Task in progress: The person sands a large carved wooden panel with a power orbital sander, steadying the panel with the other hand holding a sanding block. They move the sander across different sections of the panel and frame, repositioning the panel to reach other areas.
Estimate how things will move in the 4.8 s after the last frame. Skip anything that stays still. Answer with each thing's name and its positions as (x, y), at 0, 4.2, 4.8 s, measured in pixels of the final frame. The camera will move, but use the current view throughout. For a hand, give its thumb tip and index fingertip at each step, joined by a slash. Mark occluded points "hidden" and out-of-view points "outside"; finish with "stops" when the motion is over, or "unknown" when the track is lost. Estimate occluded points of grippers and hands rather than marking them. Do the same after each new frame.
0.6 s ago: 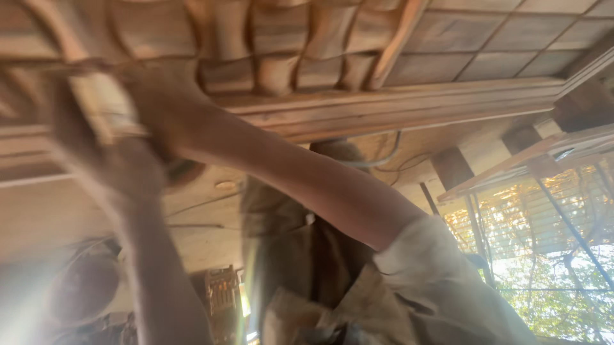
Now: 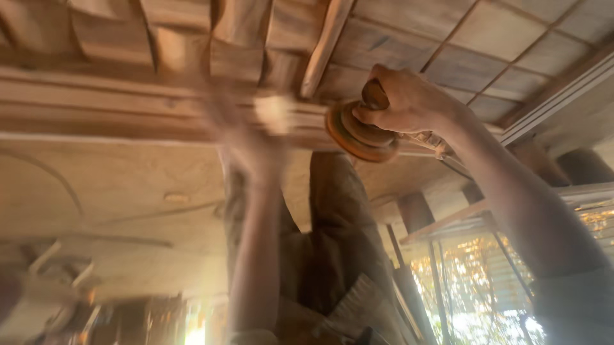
orbital sander with orange pad: (365, 129) (484, 70) (509, 94)
pale sanding block: (273, 113) hidden (401, 116)
large carved wooden panel: (288, 58) (474, 83) (522, 18)
left hand: (260, 94)/(221, 68) (380, 127)/(348, 106) (419, 122)/(396, 103)
right hand: (356, 120)/(369, 93) (470, 51)/(475, 26) (508, 92)/(531, 46)

